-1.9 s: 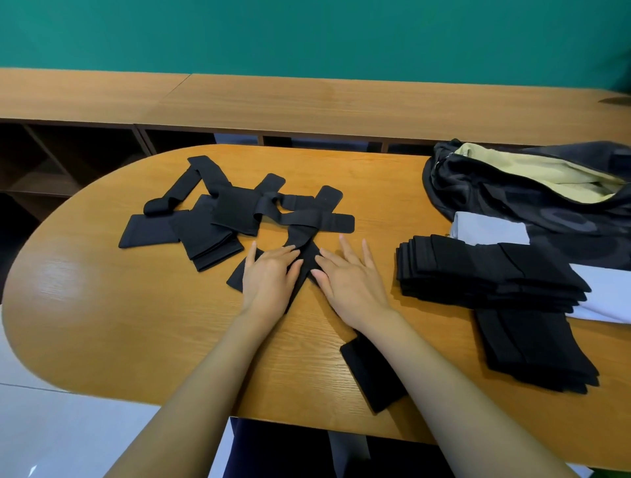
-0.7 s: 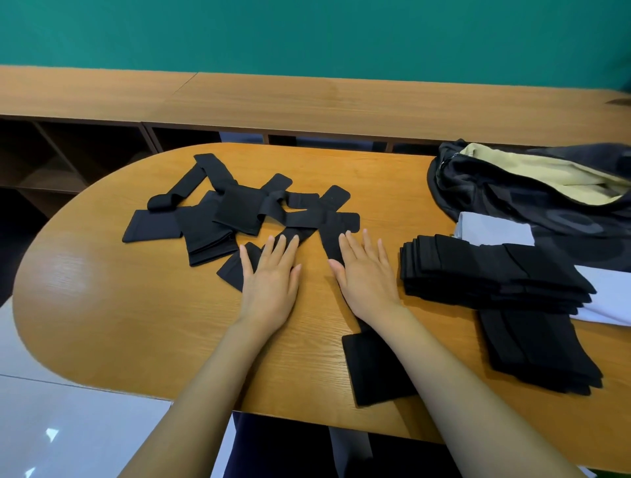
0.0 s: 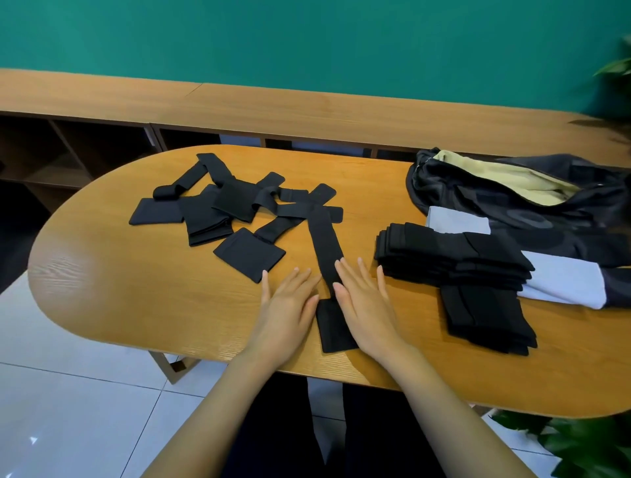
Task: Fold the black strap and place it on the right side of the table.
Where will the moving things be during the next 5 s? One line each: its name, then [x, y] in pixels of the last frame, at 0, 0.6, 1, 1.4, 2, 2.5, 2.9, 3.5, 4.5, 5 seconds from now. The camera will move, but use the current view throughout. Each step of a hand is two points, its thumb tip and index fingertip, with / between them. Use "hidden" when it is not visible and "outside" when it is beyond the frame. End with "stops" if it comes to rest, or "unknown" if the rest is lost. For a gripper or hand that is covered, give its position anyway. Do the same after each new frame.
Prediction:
black wrist wrap with strap: [331, 306] [342, 308] [335, 308] [335, 306] [334, 307] [335, 311] [329, 307] [322, 309] [350, 315] [345, 315]
left hand: [315, 290]/[320, 265] [341, 358]/[337, 307] [328, 350]/[330, 321] [328, 348]/[329, 322] [323, 338]/[322, 317] [316, 325]/[318, 308] [304, 308]/[304, 296] [297, 301]/[288, 276] [346, 348]/[343, 300] [339, 347]/[337, 312]
right hand: [336, 282]/[336, 258] [353, 349]/[349, 311] [344, 356]/[339, 317] [349, 337]/[341, 320] [354, 340]/[348, 316] [364, 327]/[357, 310] [348, 302]/[352, 287] [339, 297]/[341, 273] [364, 337]/[357, 302] [353, 355]/[351, 315]

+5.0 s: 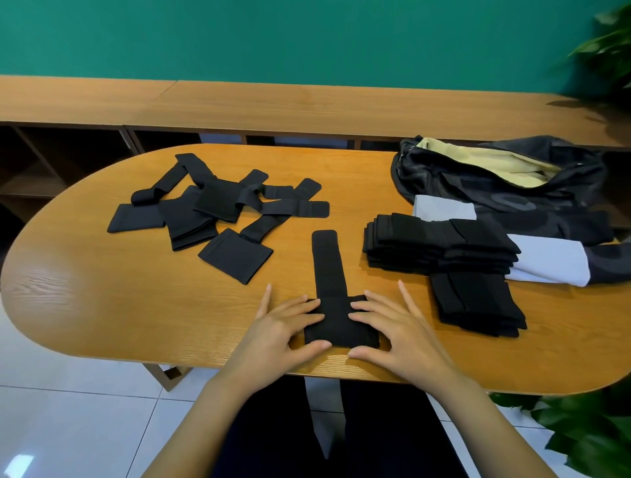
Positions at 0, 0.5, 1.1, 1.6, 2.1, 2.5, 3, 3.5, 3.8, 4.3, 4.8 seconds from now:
black wrist wrap with strap: [336, 310] [335, 311] [334, 308] [325, 300] [323, 301] [321, 304] [329, 309] [334, 303] [335, 296] [329, 301] [332, 305]
left hand: [332, 344]/[328, 308] [322, 337]/[325, 315] [312, 309]/[312, 306] [299, 286]/[293, 288] [295, 291]/[284, 273] [332, 329]/[319, 281] [329, 324]/[327, 292] [330, 306]/[328, 295] [321, 302]/[320, 300] [315, 294]/[295, 256] [334, 325]/[329, 289]
right hand: [346, 350]/[343, 310] [356, 329]/[351, 312] [358, 311]/[358, 286] [343, 286]/[352, 281] [343, 284]/[350, 266] [330, 314]/[320, 286] [335, 336]/[328, 297] [346, 300]/[340, 296] [345, 293]/[344, 278] [345, 290]/[356, 256] [337, 330]/[333, 287]

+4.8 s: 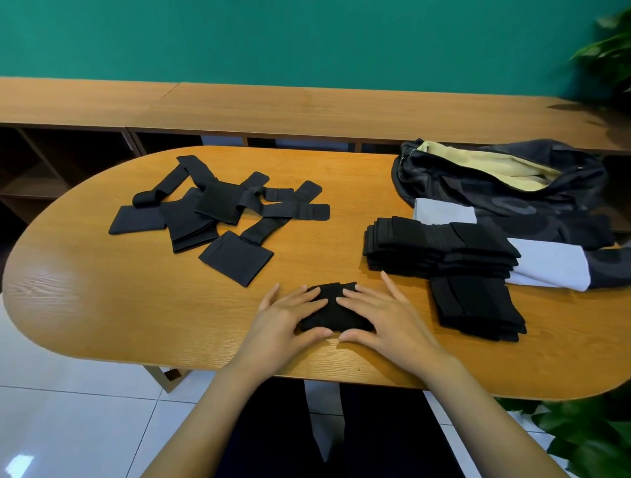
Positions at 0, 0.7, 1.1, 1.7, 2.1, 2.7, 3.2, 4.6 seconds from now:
black wrist wrap with strap: [332, 307] [428, 280] [470, 285] [468, 295] [480, 297] stops
black wrist wrap with strap: [241, 253] [241, 253] [241, 253] [241, 253] [241, 253] [278, 275] [299, 285] [321, 296]
left hand: [333, 329]/[329, 292] [415, 286]/[420, 265] [437, 300]/[463, 278] [443, 298]/[440, 274] [336, 276]/[339, 266] [261, 279]/[267, 270] [263, 281]/[279, 273] [282, 217]/[270, 203]
right hand: [337, 333]/[333, 291] [459, 286]/[447, 262] [504, 301]/[488, 277] [501, 301]/[485, 282] [382, 290]/[372, 276] [291, 297]/[286, 273] [311, 282]/[309, 279] [313, 277]/[324, 275]

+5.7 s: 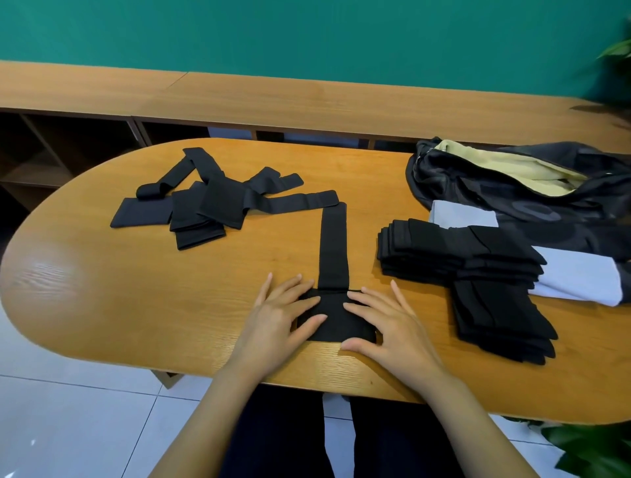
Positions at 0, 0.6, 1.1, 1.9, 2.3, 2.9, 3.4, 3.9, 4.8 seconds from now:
black wrist wrap with strap: [333, 301] [334, 302] [334, 302] [332, 306] [329, 306] [323, 308] [323, 314] [324, 312] [334, 314]
left hand: [322, 314]/[321, 294] [335, 340]/[329, 305] [333, 336]/[320, 307] [313, 315]/[307, 294] [311, 300]/[298, 281] [311, 306]/[305, 281] [322, 351]/[318, 309] [322, 346]/[319, 308] [320, 329]/[318, 308]
right hand: [337, 340]/[339, 297] [342, 330]/[339, 297] [355, 322]/[351, 305] [363, 307]/[357, 294] [349, 295]/[357, 290] [340, 290]/[342, 274] [338, 331]/[328, 301] [334, 343]/[330, 315] [359, 321]/[351, 310]

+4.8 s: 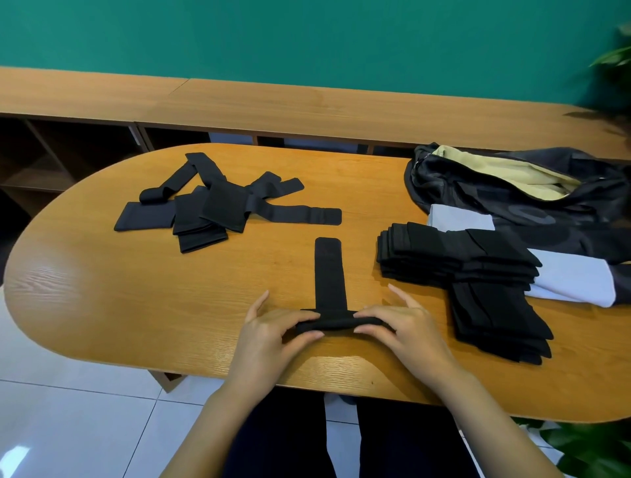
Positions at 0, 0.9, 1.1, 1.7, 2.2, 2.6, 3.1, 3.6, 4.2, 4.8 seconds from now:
black wrist wrap with strap: [335, 315] [332, 307] [330, 312] [328, 315] [330, 314] [333, 317] [337, 308] [337, 308] [350, 308] [384, 313]
left hand: [322, 329]/[319, 309] [314, 298]/[298, 274] [311, 301]/[294, 276] [330, 346]/[325, 300] [329, 335]/[327, 305] [326, 326]/[321, 305] [322, 302]/[315, 298] [323, 311]/[312, 282] [351, 327]/[340, 297] [382, 314]/[377, 307]
right hand: [360, 321]/[352, 311] [353, 296]/[357, 291] [351, 302]/[356, 282] [334, 337]/[329, 296] [338, 336]/[330, 302] [345, 323]/[339, 309] [351, 299]/[356, 291] [354, 300]/[358, 276] [365, 321]/[367, 305] [414, 324]/[411, 306]

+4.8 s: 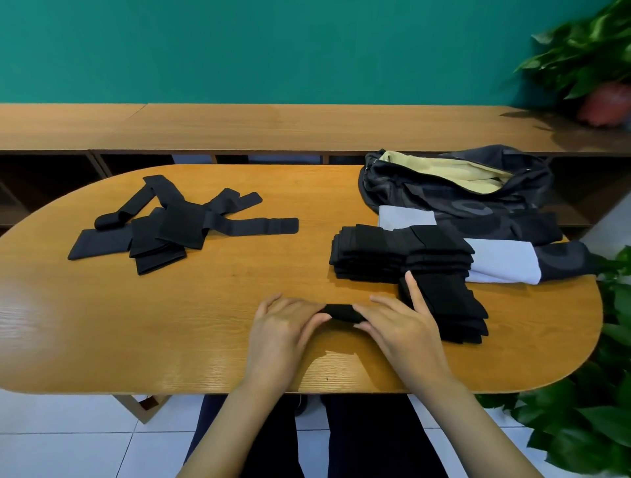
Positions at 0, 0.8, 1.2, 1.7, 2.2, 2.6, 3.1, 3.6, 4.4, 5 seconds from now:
black wrist wrap with strap: [341, 312] [433, 293] [434, 292] [435, 293] [447, 299] stops
black wrist wrap with strap: [186, 224] [186, 224] [186, 224] [186, 224] [186, 224] [186, 224] [202, 221] [256, 219] [272, 293] [285, 300]
black wrist wrap with strap: [146, 235] [146, 235] [146, 235] [146, 235] [146, 235] [146, 235] [161, 231] [221, 234] [212, 231] [212, 236]
black wrist wrap with strap: [161, 260] [161, 260] [161, 260] [161, 260] [161, 260] [161, 260] [182, 260] [256, 261] [246, 248] [246, 248]
black wrist wrap with strap: [102, 240] [102, 240] [102, 240] [102, 240] [102, 240] [102, 240] [114, 242] [175, 257] [161, 254] [166, 255]
left hand: [326, 312]/[326, 306] [421, 296]/[398, 271] [428, 298]/[403, 276] [437, 314]/[429, 283] [265, 283]/[268, 270] [149, 254]/[144, 242] [169, 249]/[165, 236] [250, 263]/[242, 244] [223, 261]/[226, 243] [280, 328]/[278, 296]
right hand: [360, 319]/[359, 302] [476, 308]/[467, 278] [477, 305]/[473, 282] [456, 316]/[450, 292] [289, 293]/[287, 275] [181, 276]/[178, 256] [184, 270]/[188, 255] [245, 239]/[259, 215] [283, 322]/[277, 304] [289, 330]/[289, 305]

